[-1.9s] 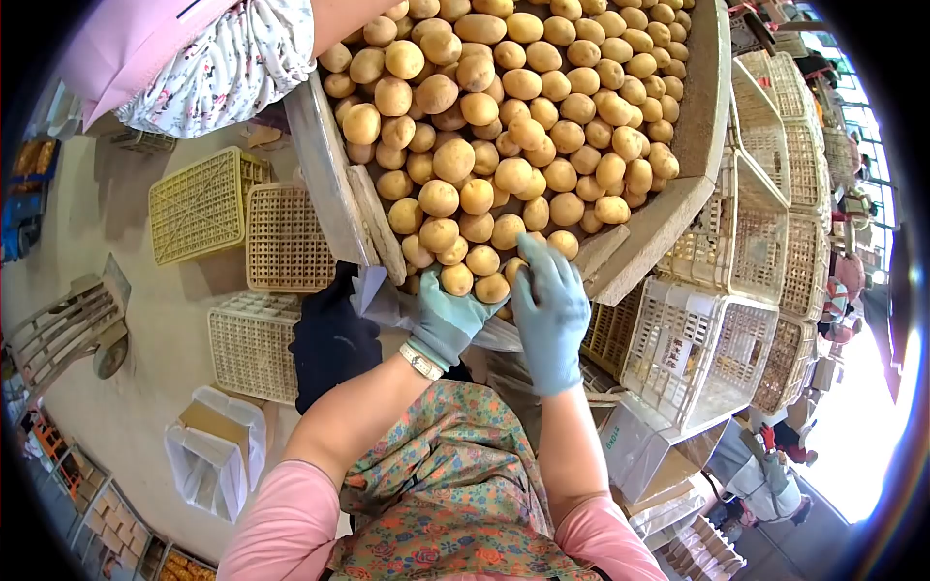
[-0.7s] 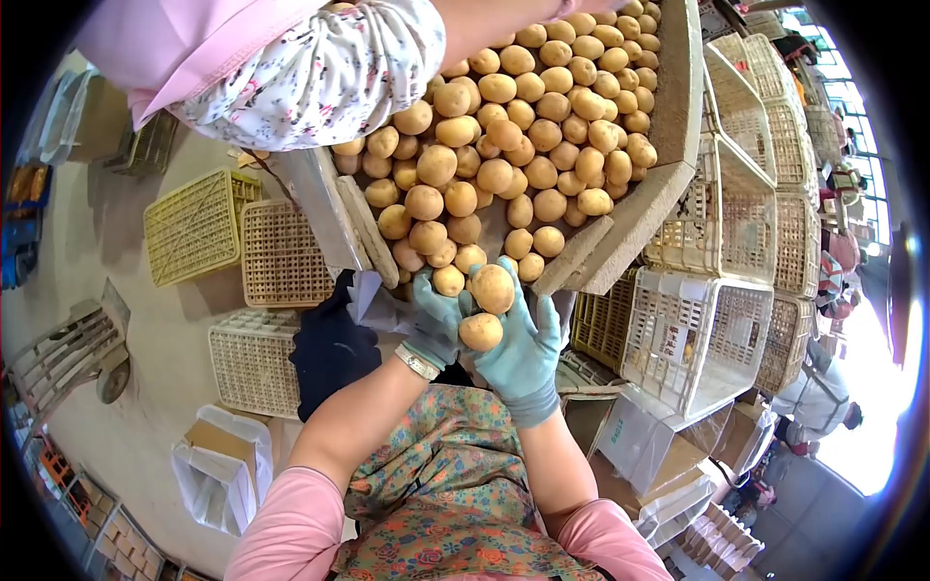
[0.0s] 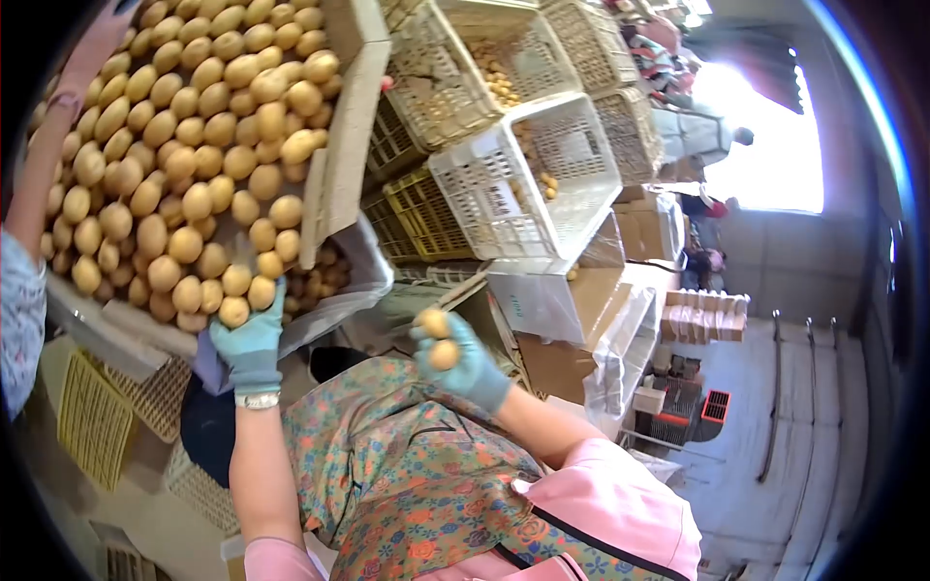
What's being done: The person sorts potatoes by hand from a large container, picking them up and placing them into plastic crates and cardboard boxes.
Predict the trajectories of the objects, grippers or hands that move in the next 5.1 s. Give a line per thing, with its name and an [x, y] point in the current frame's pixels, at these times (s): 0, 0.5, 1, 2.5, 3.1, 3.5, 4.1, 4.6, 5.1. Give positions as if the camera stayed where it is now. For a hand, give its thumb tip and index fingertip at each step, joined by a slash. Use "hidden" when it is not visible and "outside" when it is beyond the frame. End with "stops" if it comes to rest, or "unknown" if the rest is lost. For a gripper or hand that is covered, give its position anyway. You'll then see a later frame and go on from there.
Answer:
round yellow potato: [443, 354] [482, 305] [395, 327] [602, 282] hidden hidden hidden hidden hidden
round yellow potato: [262, 292] [262, 292] [262, 292] [262, 292] [262, 292] [257, 287] [279, 312] [317, 326] hidden
left hand: [209, 290]/[229, 260] [212, 292]/[230, 259] [208, 296]/[226, 263] [201, 321]/[219, 281] [201, 328]/[215, 284] [202, 323]/[225, 277] [219, 309]/[228, 282] [218, 309]/[228, 284] [206, 306]/[219, 270]
right hand: [452, 311]/[425, 319] [495, 291]/[477, 278] [408, 285]/[358, 309] [588, 265]/[578, 255] [257, 301]/[231, 279] [248, 314]/[237, 244] [252, 347]/[246, 303] [287, 353]/[285, 323] [273, 349]/[257, 325]

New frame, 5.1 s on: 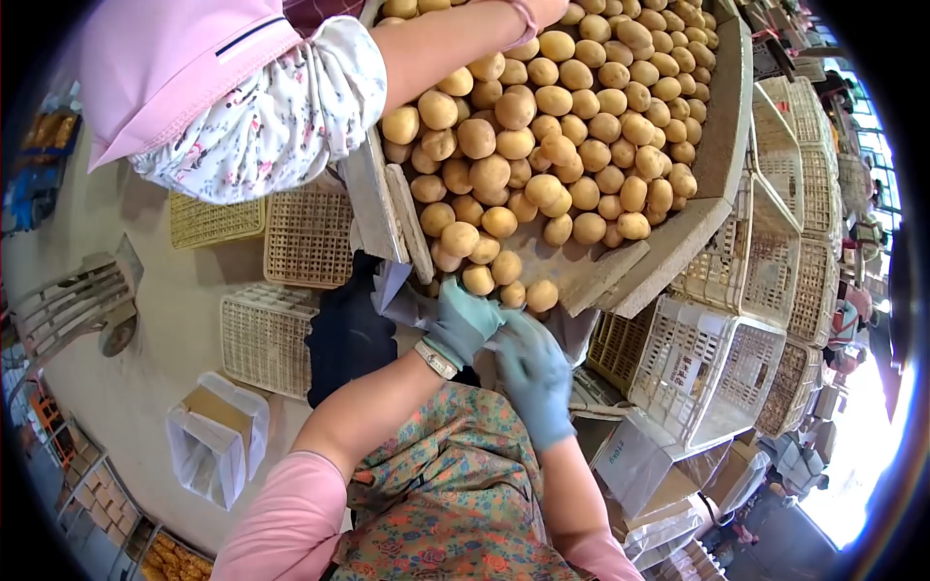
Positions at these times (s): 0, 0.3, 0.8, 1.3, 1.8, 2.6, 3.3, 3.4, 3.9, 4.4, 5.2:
round yellow potato: hidden hidden hidden hidden hidden [479, 258] [487, 293] [489, 297] [477, 308] [505, 361] hidden
round yellow potato: hidden hidden hidden hidden hidden hidden [477, 250] [479, 254] [493, 267] [500, 318] hidden
left hand: [477, 262]/[507, 247] [467, 264]/[493, 246] [457, 269]/[486, 262] [453, 261]/[507, 258] [438, 261]/[488, 252] [439, 261]/[482, 249] [451, 255]/[485, 240] [451, 254]/[485, 238] [441, 288]/[460, 248] [453, 273]/[485, 253] [444, 259]/[493, 253]
right hand: [502, 345]/[508, 318] [463, 266]/[454, 243] [518, 272]/[539, 233] [503, 323]/[505, 291] [446, 268]/[440, 229] [481, 250]/[480, 238] [495, 253]/[467, 233] [508, 258]/[469, 241] [520, 268]/[476, 250] [525, 304]/[499, 290] [508, 329]/[512, 283]

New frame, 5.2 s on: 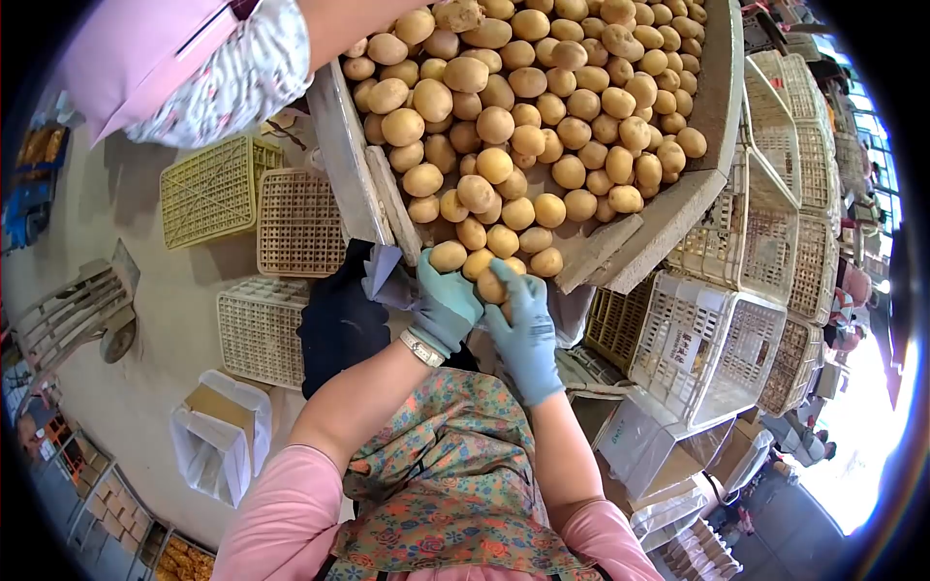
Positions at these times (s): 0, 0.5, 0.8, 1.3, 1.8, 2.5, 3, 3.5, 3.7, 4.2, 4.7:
round yellow potato: [511, 269] [518, 311] [655, 425] hidden hidden hidden hidden hidden hidden hidden hidden
oval yellow potato: [491, 286] [514, 354] [642, 438] [503, 400] hidden hidden hidden hidden hidden hidden hidden
round yellow potato: hidden hidden hidden hidden hidden [484, 224] [484, 224] [484, 224] [492, 238] [510, 273] [546, 339]
left hand: [430, 240]/[481, 232] [441, 244]/[495, 238] [440, 239]/[483, 228] [437, 241]/[472, 229] [436, 248]/[451, 237] [434, 242]/[471, 223] [430, 243]/[470, 224] [424, 243]/[460, 228] [425, 245]/[469, 232] [436, 247]/[511, 249] [436, 245]/[477, 230]
right hand: [499, 309]/[501, 261] [535, 324]/[503, 288] [665, 420]/[658, 415] [525, 384]/[509, 387] [503, 287]/[497, 264] [533, 296]/[532, 267] [562, 245]/[580, 214] [459, 322]/[455, 290] [474, 247]/[476, 207] [542, 277]/[512, 244] [567, 340]/[543, 320]

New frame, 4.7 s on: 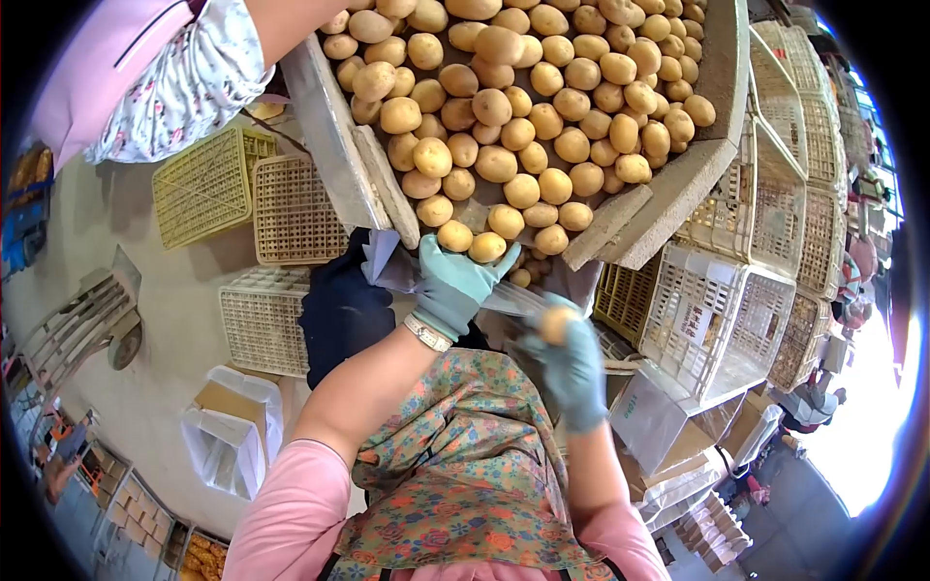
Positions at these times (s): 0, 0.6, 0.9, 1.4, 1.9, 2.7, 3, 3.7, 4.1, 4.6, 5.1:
left hand: [435, 225]/[478, 207] [428, 222]/[465, 201] [433, 226]/[465, 211] [430, 223]/[470, 207] [435, 223]/[465, 225] [432, 227]/[483, 216] [435, 221]/[471, 202] [441, 225]/[479, 206] [468, 229]/[481, 215] [443, 224]/[482, 198] [434, 214]/[484, 195]
right hand: [577, 320]/[552, 299] [420, 243]/[406, 196] [537, 244]/[540, 214] [549, 275]/[547, 247] [448, 249]/[473, 225] [540, 294]/[500, 287] [517, 263]/[519, 232] [546, 277]/[550, 244] [520, 236]/[514, 191] [503, 319]/[502, 284] [516, 210]/[510, 170]

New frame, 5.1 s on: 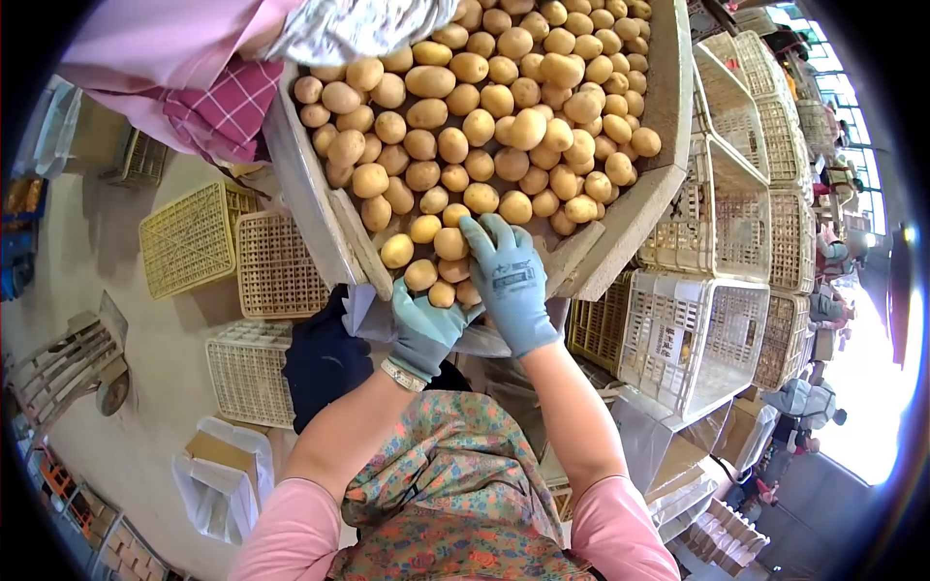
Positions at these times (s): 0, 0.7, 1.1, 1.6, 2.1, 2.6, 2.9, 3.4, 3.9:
right hand: [479, 258]/[470, 222] [616, 297]/[605, 285] [468, 298]/[460, 275] [501, 264]/[495, 228] [486, 271]/[492, 255] [562, 255]/[555, 222] [424, 233]/[426, 213] [429, 235]/[430, 224] [549, 299]/[553, 262]

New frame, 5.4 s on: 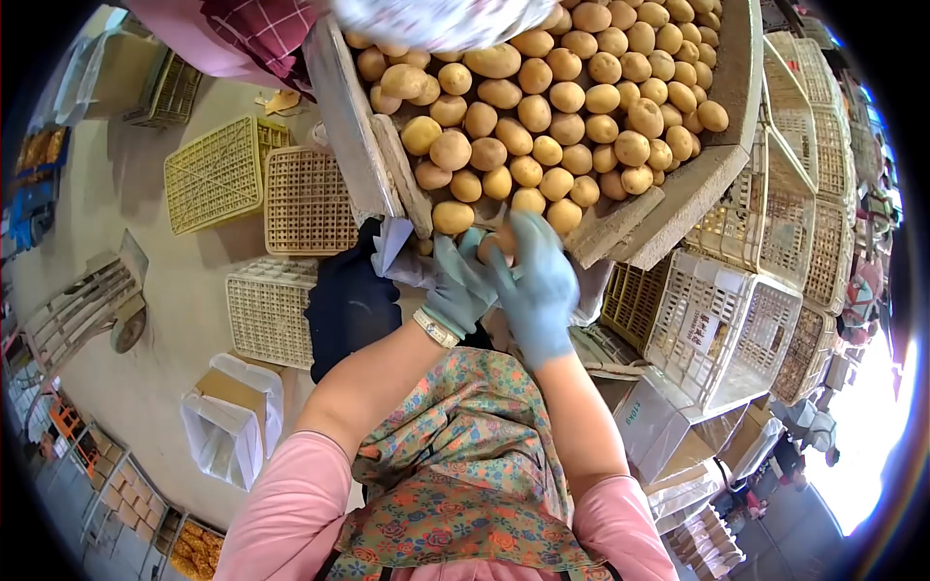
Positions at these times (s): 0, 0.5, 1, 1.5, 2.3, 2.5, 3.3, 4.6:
left hand: [442, 216]/[484, 202] [440, 202]/[490, 177] [430, 221]/[486, 198] [449, 199]/[493, 187] [462, 249]/[473, 249] [463, 224]/[492, 230] [514, 240]/[511, 221] [453, 218]/[492, 204]
right hand: [496, 249]/[515, 219] [461, 269]/[451, 224] [441, 179]/[440, 142] [551, 335]/[557, 309] [543, 251]/[483, 245] [549, 248]/[483, 252] [563, 333]/[577, 303] [521, 281]/[519, 240]

